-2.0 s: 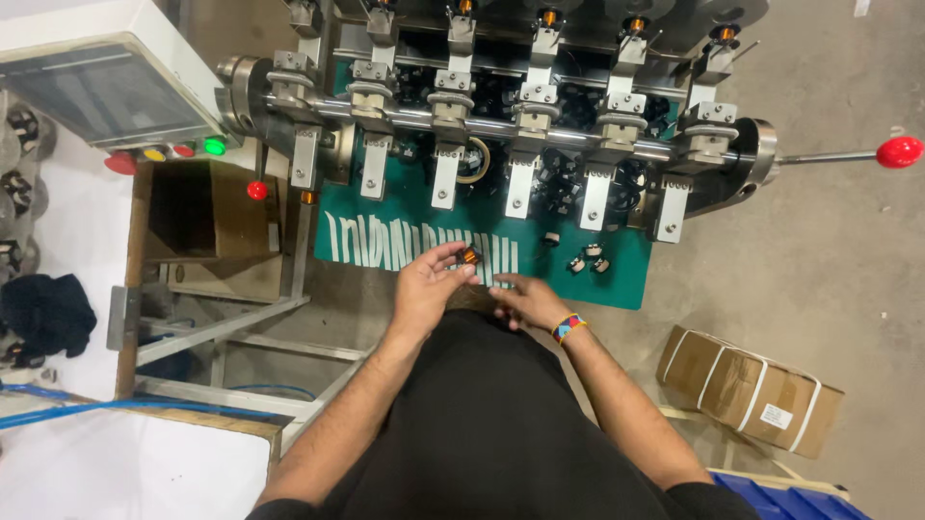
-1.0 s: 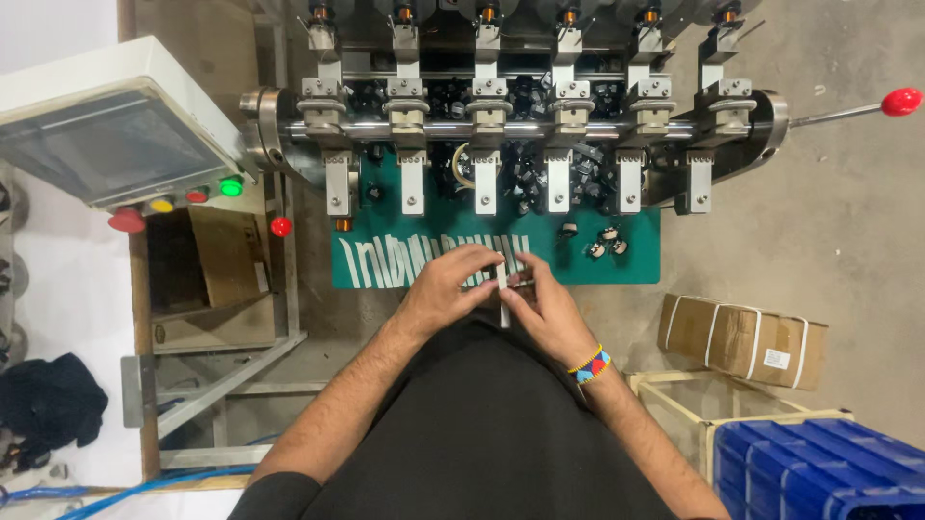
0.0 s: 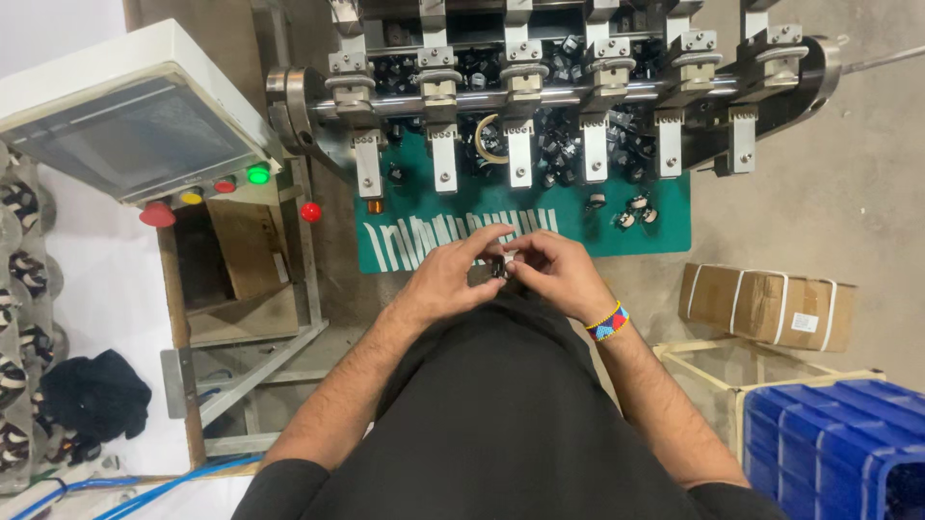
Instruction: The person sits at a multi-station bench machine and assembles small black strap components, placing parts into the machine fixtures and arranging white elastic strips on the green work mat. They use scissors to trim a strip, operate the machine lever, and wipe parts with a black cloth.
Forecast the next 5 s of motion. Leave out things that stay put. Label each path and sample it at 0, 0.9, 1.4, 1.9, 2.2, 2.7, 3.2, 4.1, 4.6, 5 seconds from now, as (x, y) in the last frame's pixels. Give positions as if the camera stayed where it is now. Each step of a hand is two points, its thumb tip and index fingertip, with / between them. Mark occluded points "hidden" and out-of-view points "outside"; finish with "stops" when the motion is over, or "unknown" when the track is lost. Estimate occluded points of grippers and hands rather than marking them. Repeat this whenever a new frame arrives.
copper coil on black bobbin: (503, 266) (606, 231) (608, 209) stops
copper coil on black bobbin: (376, 207) (376, 207) (376, 207) (378, 204) (401, 270) (488, 217) (600, 221) (518, 238) (522, 246) (509, 253)
white tape strip: hidden hidden hidden (553, 232) (553, 232) (553, 232) (549, 253) (540, 262) (519, 254) (497, 260)
left hand: (498, 286)/(506, 227) (429, 190)/(405, 186) (327, 206)/(329, 203) (401, 251)/(400, 239) (414, 282)/(416, 252) (483, 232)/(485, 205) (562, 239)/(559, 209) (509, 254)/(498, 228) (513, 264)/(521, 232) (490, 254)/(503, 245)
right hand: (514, 265)/(512, 254) (597, 231)/(602, 223) (514, 256)/(511, 244) (390, 199)/(386, 220) (437, 243)/(445, 276) (514, 265)/(505, 281) (569, 267)/(566, 272) (557, 250)/(557, 245) (528, 260)/(531, 234) (529, 270)/(529, 264)

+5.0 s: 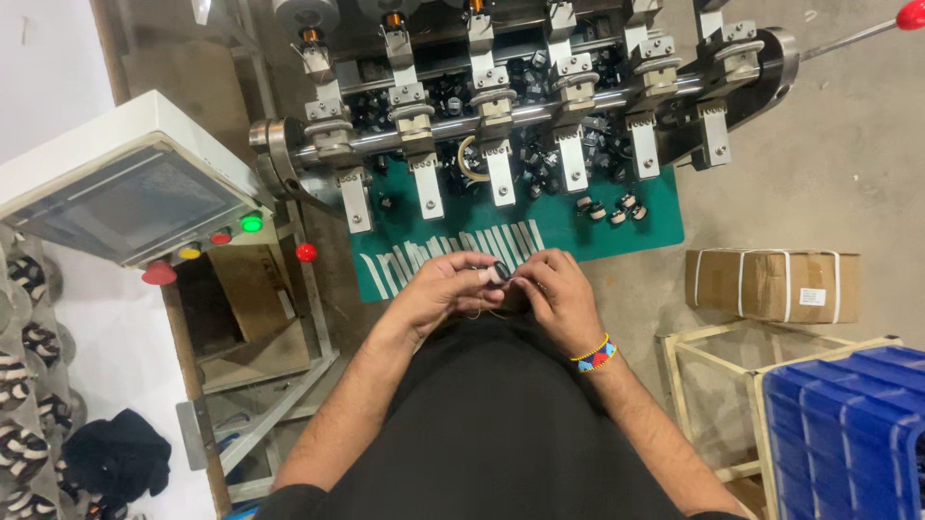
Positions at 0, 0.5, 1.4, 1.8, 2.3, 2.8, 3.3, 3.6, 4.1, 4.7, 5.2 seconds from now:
copper coil on black bobbin: (497, 273) (515, 269) (608, 265) (620, 271) (618, 234) hidden hidden hidden hidden hidden hidden
white tape strip: (493, 274) (524, 274) (580, 274) (587, 282) hidden hidden hidden hidden hidden hidden hidden
empty black bobbin: hidden hidden hidden hidden hidden hidden hidden hidden hidden (590, 224) (666, 208)
left hand: (482, 272)/(495, 261) (514, 281)/(519, 259) (603, 282)/(599, 256) (595, 266)/(593, 268) (564, 222)/(544, 170) (564, 206)/(555, 174) (547, 217)/(552, 193) (555, 208)/(557, 184) (535, 203)/(561, 220) (521, 219)/(551, 232) (608, 211)/(613, 226)
right hand: (522, 283)/(521, 278) (526, 271)/(516, 250) (616, 257)/(616, 252) (632, 281)/(623, 255) (602, 248)/(618, 240) (628, 343)/(628, 344) (619, 343)/(620, 342) (617, 337)/(619, 336) (601, 306)/(604, 299) (577, 238)/(582, 221) (619, 228)/(622, 213)

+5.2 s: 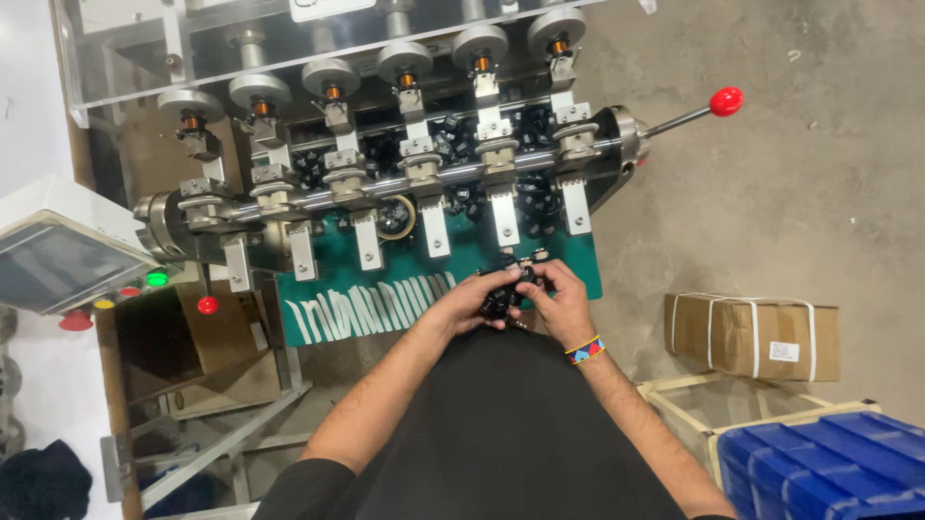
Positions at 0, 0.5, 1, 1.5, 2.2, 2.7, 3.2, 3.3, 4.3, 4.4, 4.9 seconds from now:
empty black bobbin: (530, 276) (575, 245) stops
empty black bobbin: hidden hidden (525, 276) (512, 258) stops
empty black bobbin: hidden hidden hidden hidden (464, 297) (441, 301) (456, 268) stops
empty black bobbin: hidden hidden hidden hidden hidden hidden hidden hidden (397, 311) (395, 312) (420, 271)
left hand: (509, 269)/(522, 282) (518, 298)/(517, 277) (520, 291)/(515, 266) (488, 289)/(483, 270) (460, 283)/(462, 295) (435, 277)/(450, 293) (433, 283)/(439, 280) (431, 292)/(435, 281) (380, 295)/(401, 315) (378, 297)/(399, 318) (373, 323)/(380, 308)
right hand: (521, 285)/(527, 271) (564, 259)/(561, 250) (551, 261)/(533, 260) (519, 267)/(513, 257) (474, 306)/(472, 275) (457, 307)/(448, 287) (462, 275)/(463, 266) (462, 270)/(463, 262) (404, 318)/(400, 302) (400, 324)/(400, 306) (421, 275)/(417, 275)

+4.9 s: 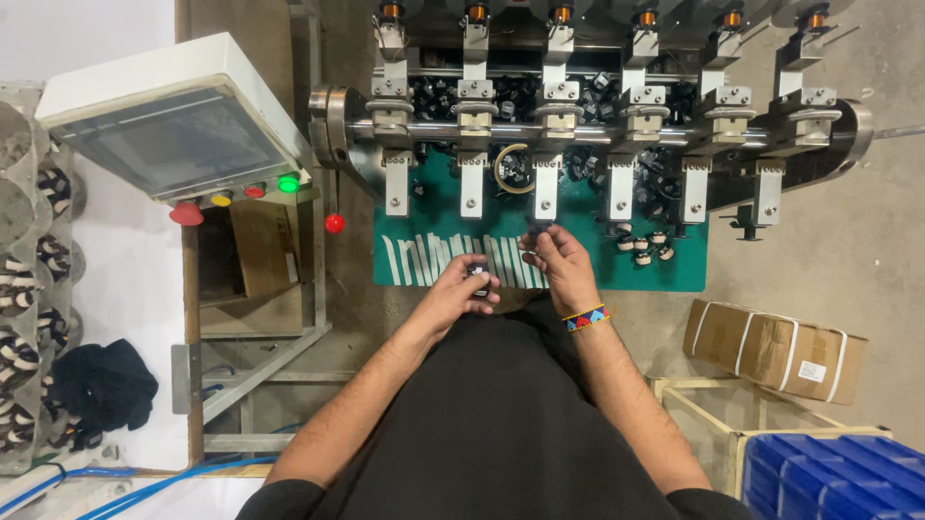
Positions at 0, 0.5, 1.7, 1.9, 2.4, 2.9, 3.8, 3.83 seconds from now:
bunch of taped coils: (645, 247) (645, 247) (645, 247) (645, 247) (645, 247) (647, 244) (627, 252) (625, 253)
empty black bobbin: hidden (487, 270) (483, 224) stops
empty black bobbin: hidden (460, 297) (407, 260) (409, 226) stops
left hand: (484, 275)/(486, 262) (475, 262)/(482, 245) (413, 270)/(401, 244) (400, 267)/(375, 242) (402, 289)/(396, 281) (381, 346)/(368, 357) (445, 375)/(439, 393) (445, 379)/(440, 398)
right hand: (545, 236)/(535, 235) (492, 279)/(483, 262) (424, 259)/(417, 256) (422, 233)/(418, 234) (420, 254)/(418, 242) (632, 235)/(668, 222) (603, 266)/(607, 245) (603, 265)/(608, 247)

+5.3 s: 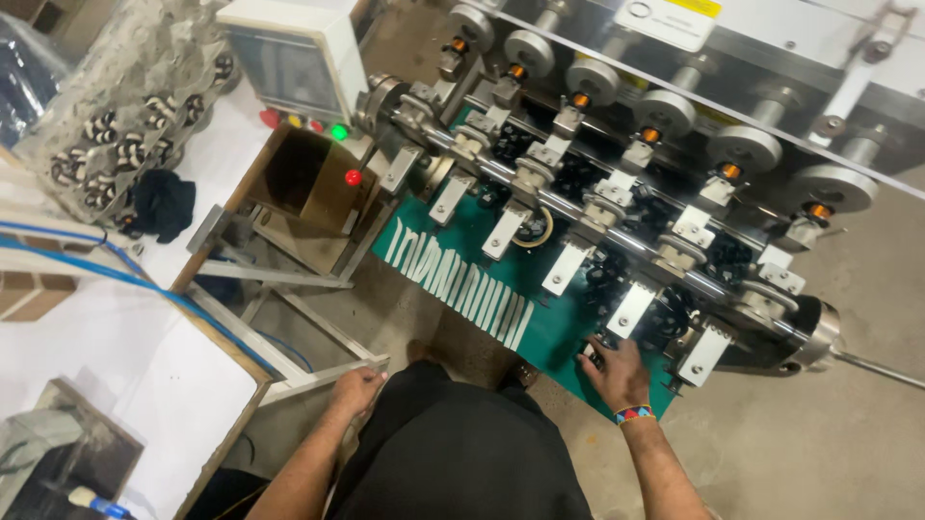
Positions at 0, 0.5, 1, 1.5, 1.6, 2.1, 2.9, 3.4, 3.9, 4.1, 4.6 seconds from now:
bunch of taped coils: (598, 351) (474, 344) (140, 388) (9, 373) (9, 373) hidden hidden hidden hidden hidden hidden
black cloth: (162, 204) (162, 204) (162, 204) (162, 204) (162, 204) (244, 211) (399, 324) (489, 425) (541, 397) (502, 381) (479, 385)
left hand: (390, 371)/(380, 377) (365, 381)/(360, 388) (196, 359)/(206, 356) (199, 254)/(167, 230) (210, 231)/(177, 201) (245, 208)/(242, 201) (328, 280)/(430, 272) (416, 452)/(519, 418) (473, 425)/(505, 398) (505, 428)/(530, 356) (498, 326)/(494, 334)
right hand: (583, 358)/(590, 338) (501, 345)/(500, 337) (282, 398)/(267, 386) (253, 373)/(235, 348) (316, 350)/(312, 325) (413, 351)/(422, 336) (398, 360)/(414, 316) (497, 384)/(516, 374) (596, 356)/(549, 333) (579, 375)/(515, 309) (504, 409)/(478, 341)

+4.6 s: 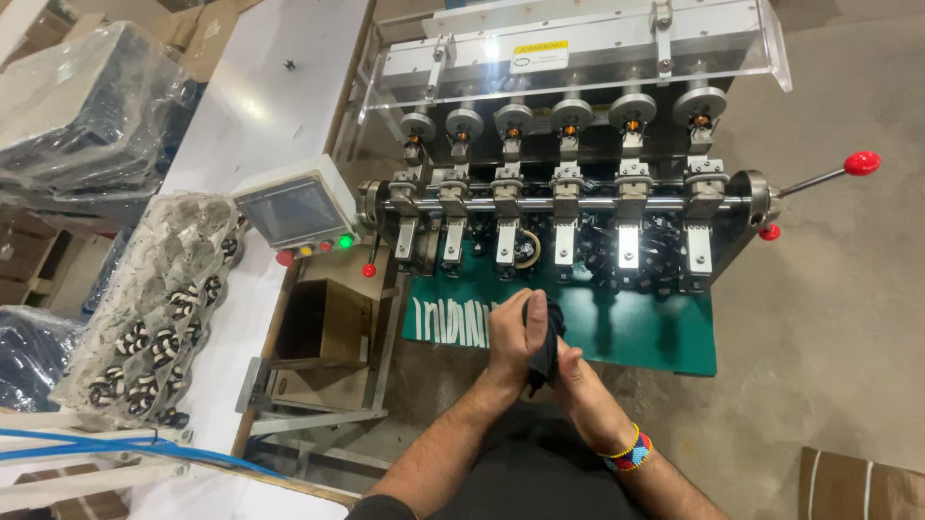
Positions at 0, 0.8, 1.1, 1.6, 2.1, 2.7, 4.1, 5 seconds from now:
black cloth: (546, 344) (568, 344) (584, 321) (706, 346) (699, 343) (627, 360) (195, 360) (218, 356)
roll of masking tape: (522, 248) (522, 248) (522, 248) (522, 248) (522, 248) (522, 248) (522, 248) (554, 355)
left hand: (537, 293)/(537, 314) (534, 310)/(554, 326) (553, 326)/(567, 314) (482, 367)/(494, 363) (440, 408)/(441, 401) (511, 384)/(515, 380) (246, 366)/(214, 359) (539, 370)/(542, 340)
right hand: (576, 353)/(527, 330) (547, 365)/(546, 375) (570, 350)/(583, 310) (653, 340)/(704, 323) (650, 334)/(695, 316) (621, 390)/(602, 355) (564, 372)/(568, 362) (558, 376)/(564, 372)

